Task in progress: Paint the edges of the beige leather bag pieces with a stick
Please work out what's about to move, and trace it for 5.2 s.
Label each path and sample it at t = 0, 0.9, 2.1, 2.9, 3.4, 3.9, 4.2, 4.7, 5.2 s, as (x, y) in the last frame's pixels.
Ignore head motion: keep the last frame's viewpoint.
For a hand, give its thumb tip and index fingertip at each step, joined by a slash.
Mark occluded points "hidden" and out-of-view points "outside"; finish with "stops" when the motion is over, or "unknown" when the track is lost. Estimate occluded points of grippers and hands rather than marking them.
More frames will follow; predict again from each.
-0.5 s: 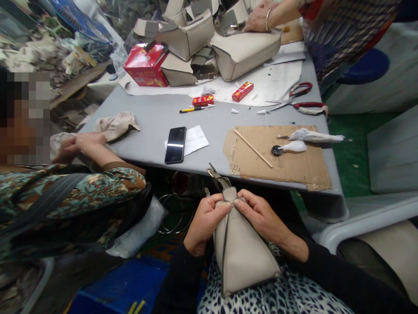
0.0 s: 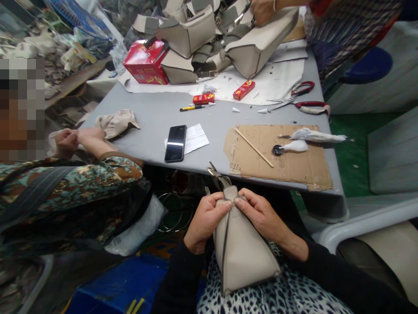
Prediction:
beige leather bag: (242, 244) (241, 244) (239, 245) (240, 246) (243, 243) (241, 250) (208, 262) (203, 256) (212, 220)
left hand: (233, 202)/(234, 202) (234, 202)/(235, 203) (235, 204)/(234, 206) (232, 201)/(233, 207) (219, 199)/(225, 200) (206, 254)/(204, 254) (159, 271)/(171, 265) (194, 213)/(194, 212) (199, 194)/(204, 196)
right hand: (235, 200)/(239, 209) (235, 200)/(240, 208) (236, 199)/(241, 207) (236, 199)/(235, 202) (241, 194)/(239, 200) (246, 183)/(235, 185) (253, 188)/(244, 189) (239, 273)/(227, 269) (223, 282)/(209, 278)

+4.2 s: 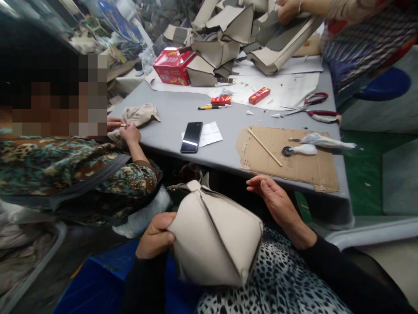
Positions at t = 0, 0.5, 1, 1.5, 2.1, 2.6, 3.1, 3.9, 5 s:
beige leather bag: (216, 236) (209, 236) (218, 210) (222, 223) (242, 218) (254, 233) (256, 235) (256, 230) (240, 207)
left hand: (174, 235)/(183, 234) (203, 200)/(202, 199) (207, 186)/(211, 189) (193, 186)/(204, 195) (208, 214)/(212, 200) (219, 223)/(224, 216) (221, 219)/(228, 214) (223, 209)/(226, 207) (219, 194)/(220, 196)
right hand: (261, 180)/(252, 182) (242, 253)/(232, 246) (224, 265)/(212, 258) (239, 217)/(245, 220) (258, 199)/(263, 200) (270, 226)/(265, 217) (233, 214)/(234, 213) (236, 208)/(238, 209) (254, 136)/(253, 139)

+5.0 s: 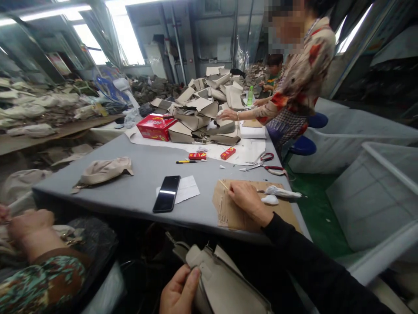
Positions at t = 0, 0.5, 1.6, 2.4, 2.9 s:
beige leather bag: (225, 284) (236, 285) (243, 283) (248, 297) (247, 305)
thin wooden stick: (236, 194) (315, 192) (291, 210) (276, 235) (256, 250)
left hand: (200, 268)/(202, 269) (212, 254)/(209, 254) (218, 252)/(217, 251) (217, 255)/(218, 257) (214, 262)/(217, 262)
right hand: (230, 190)/(230, 193) (292, 183)/(289, 179) (274, 206)/(269, 204) (262, 234)/(258, 229) (242, 256)/(237, 251)

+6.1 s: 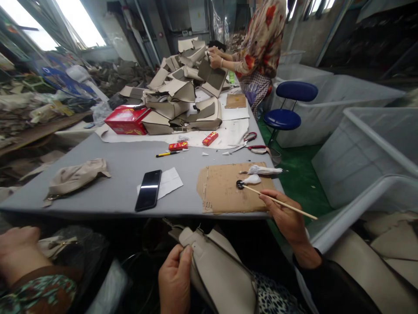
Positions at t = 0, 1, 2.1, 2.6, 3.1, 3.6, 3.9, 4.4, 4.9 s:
beige leather bag: (221, 272) (233, 275) (242, 256) (241, 258) (241, 257) (243, 261) (243, 261) (243, 263) (237, 282)
thin wooden stick: (280, 201) (275, 200) (264, 215) (263, 209) (264, 209) (258, 218) (259, 218) (258, 218) (246, 200)
left hand: (193, 245)/(193, 253) (203, 235)/(205, 244) (219, 219)/(216, 232) (219, 220)/(215, 233) (219, 219)/(216, 232) (217, 217)/(215, 227) (217, 216)/(216, 226) (218, 217)/(216, 227) (222, 225)/(214, 237)
right hand: (262, 197)/(259, 194) (260, 194)/(257, 191) (247, 213)/(246, 215) (247, 210)/(246, 212) (248, 209)/(248, 212) (246, 216)/(244, 215) (246, 216)/(244, 216) (245, 215)/(244, 217) (244, 195)/(244, 204)

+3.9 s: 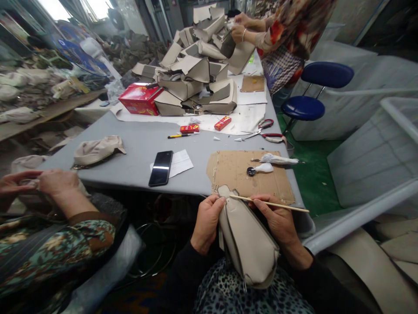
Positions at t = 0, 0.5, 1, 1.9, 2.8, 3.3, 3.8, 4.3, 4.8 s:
beige leather bag: (248, 240) (248, 242) (241, 256) (242, 258) (236, 265) (224, 276) (232, 283) (231, 279) (230, 280)
thin wooden stick: (269, 203) (269, 202) (259, 183) (252, 179) (238, 176) (232, 174) stops
left hand: (226, 198)/(224, 207) (226, 199)/(223, 208) (231, 206)/(222, 216) (232, 209)/(226, 218) (212, 216)/(209, 228) (198, 223)/(197, 235) (211, 226)/(208, 237) (214, 224)/(213, 235) (212, 225)/(210, 236)
right hand: (254, 201)/(252, 200) (254, 199)/(252, 202) (256, 180)/(254, 189) (246, 180)/(248, 189) (235, 175)/(230, 173) (224, 196)/(213, 194) (223, 217)/(215, 218) (223, 219)/(219, 224) (220, 224)/(224, 226)

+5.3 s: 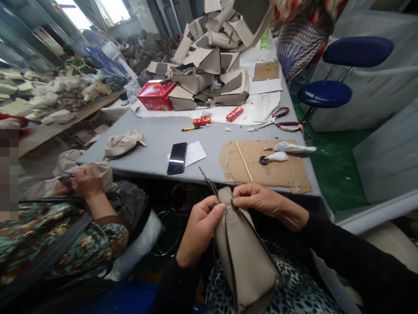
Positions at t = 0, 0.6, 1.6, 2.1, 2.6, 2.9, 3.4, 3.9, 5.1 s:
beige leather bag: (245, 251) (246, 254) (246, 250) (247, 250) (247, 245) (249, 243) stops
right hand: (232, 205)/(237, 208) (230, 205)/(238, 210) (232, 204)/(237, 209) (231, 201)/(237, 208) (230, 199)/(236, 204) (230, 198)/(237, 203) (233, 196)/(239, 202) stops

